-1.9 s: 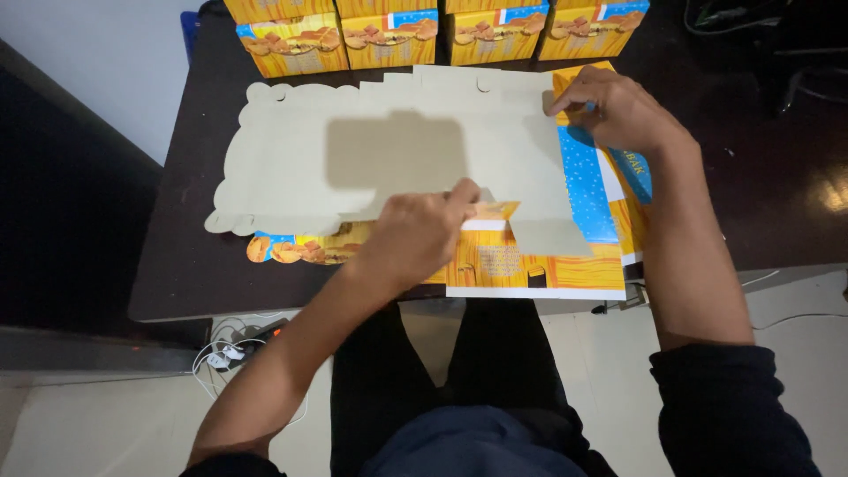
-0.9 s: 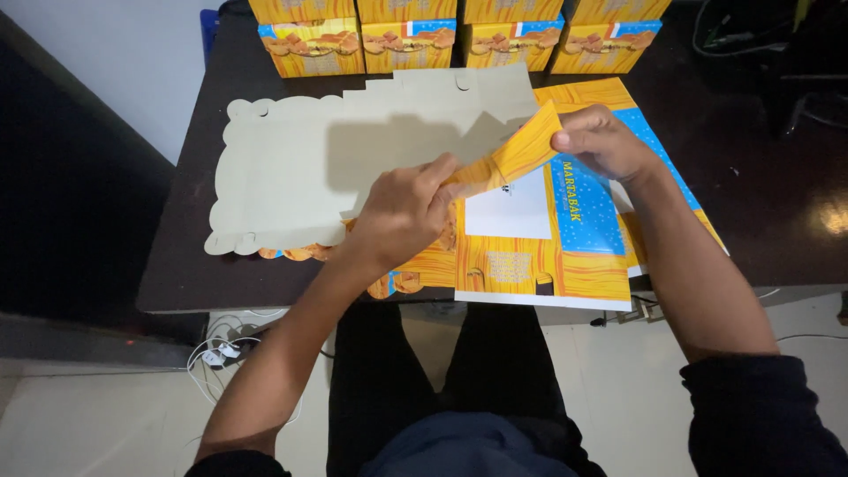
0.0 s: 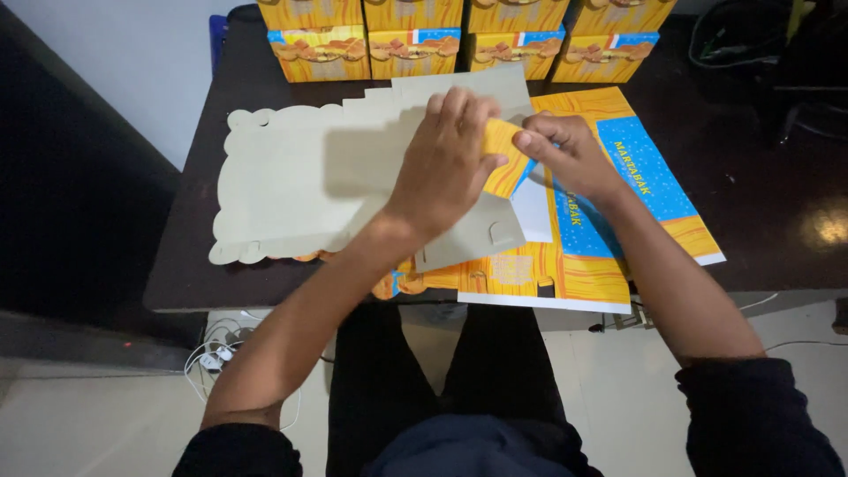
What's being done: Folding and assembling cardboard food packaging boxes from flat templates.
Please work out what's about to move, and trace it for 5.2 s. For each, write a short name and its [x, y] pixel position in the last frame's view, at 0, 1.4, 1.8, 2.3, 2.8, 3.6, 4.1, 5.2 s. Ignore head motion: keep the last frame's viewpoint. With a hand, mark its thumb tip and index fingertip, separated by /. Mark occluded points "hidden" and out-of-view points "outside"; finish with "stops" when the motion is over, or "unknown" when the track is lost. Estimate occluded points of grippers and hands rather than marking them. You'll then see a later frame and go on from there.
yellow and blue cardboard box template with grey inside: [384, 170] [378, 154] [380, 149] [379, 152] [382, 151] [383, 152] [378, 150] [387, 157]
left hand: [504, 164]/[496, 122] [494, 176]/[496, 163] [493, 168]/[498, 165] [485, 167]/[509, 152] [503, 194]/[519, 153] [505, 205]/[516, 172] [497, 190]/[504, 178] [481, 220]/[497, 216]
right hand: [518, 135]/[534, 162] [464, 248]/[468, 237] [486, 191]/[489, 192] [495, 177]/[497, 183] [504, 177]/[506, 180] [507, 203]/[517, 161] [497, 199]/[507, 150] [548, 115]/[539, 101]

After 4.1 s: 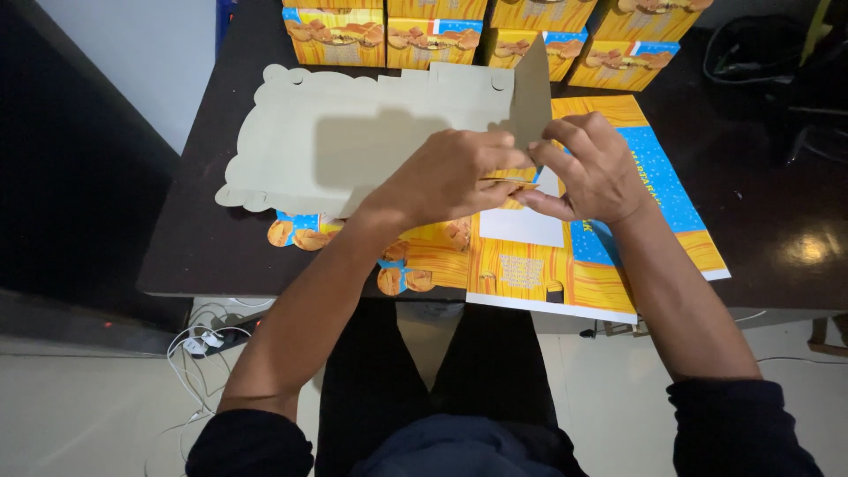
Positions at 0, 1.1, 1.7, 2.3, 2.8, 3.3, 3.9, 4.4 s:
yellow and blue cardboard box template with grey inside: [398, 139] [405, 147] [520, 204] [464, 162] [435, 151] [428, 157] [496, 172] [509, 158]
left hand: [518, 189]/[526, 177] [501, 218]/[518, 215] [505, 247]/[519, 230] [556, 235]/[579, 240] [466, 267]/[484, 185] [419, 221]/[440, 212] [498, 227]/[503, 215] [543, 235]/[547, 252]
right hand: [514, 198]/[530, 149] [568, 116]/[563, 102] [633, 93]/[656, 50] [733, 75]/[727, 61] [554, 216]/[548, 151] [524, 200]/[527, 159] [543, 240]/[551, 236] [559, 250]/[564, 260]

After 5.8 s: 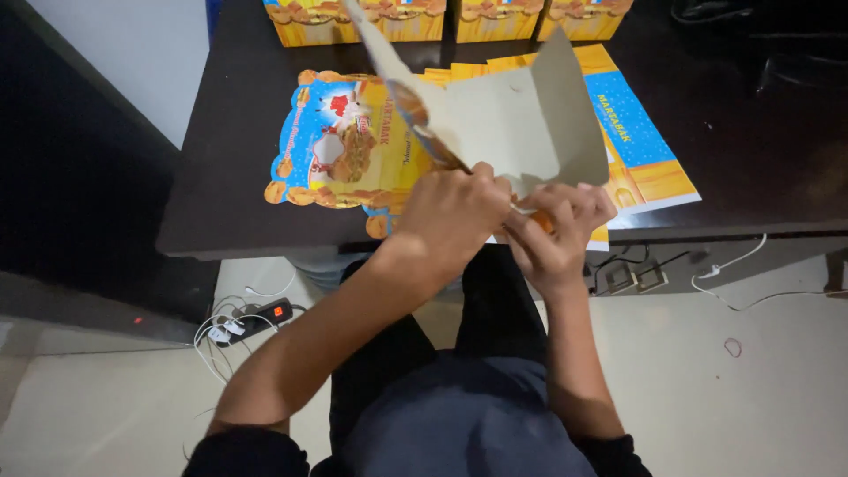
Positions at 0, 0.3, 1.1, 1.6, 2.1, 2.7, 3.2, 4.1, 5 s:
yellow and blue cardboard box template with grey inside: [484, 126] [514, 123] [514, 134] [509, 129] [478, 124] [528, 117] [532, 119] [526, 116] [547, 111]
left hand: [480, 204]/[488, 203] [514, 200]/[515, 218] [510, 212]/[521, 207] [461, 195]/[482, 196] [404, 163]/[420, 172] [414, 130]/[446, 100] [493, 242]/[482, 229] [476, 221]/[464, 217] [501, 198]/[502, 191]
right hand: [501, 212]/[509, 220] [507, 214]/[520, 232] [525, 219]/[554, 208] [600, 188]/[606, 180] [599, 189]/[639, 151] [550, 240]/[564, 232] [498, 268]/[501, 226] [514, 225]/[508, 222] [515, 225]/[511, 222]

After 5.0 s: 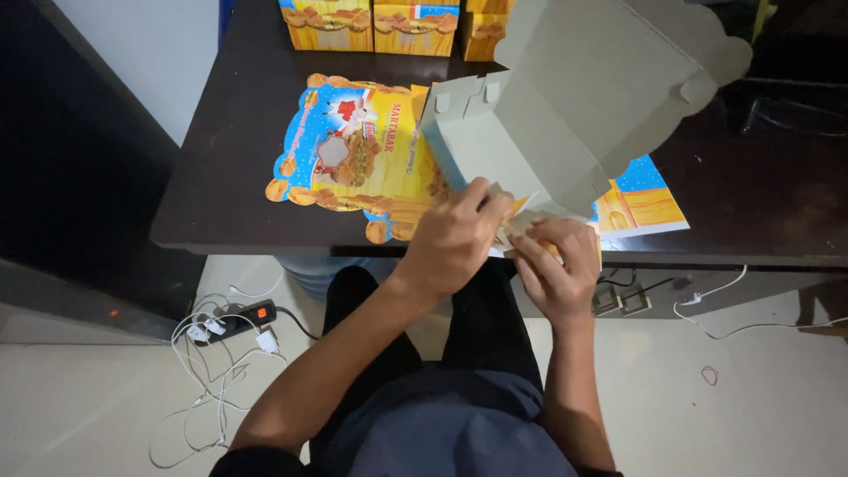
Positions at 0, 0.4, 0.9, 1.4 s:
yellow and blue cardboard box template with grey inside: [556, 133] [570, 140] stops
left hand: [506, 212]/[507, 206] [500, 230]/[538, 204] [510, 252]/[540, 214] [521, 270]/[541, 217]
right hand: [518, 240]/[514, 237] [521, 236]/[528, 238] [515, 239]/[523, 247] [513, 255]/[527, 250]

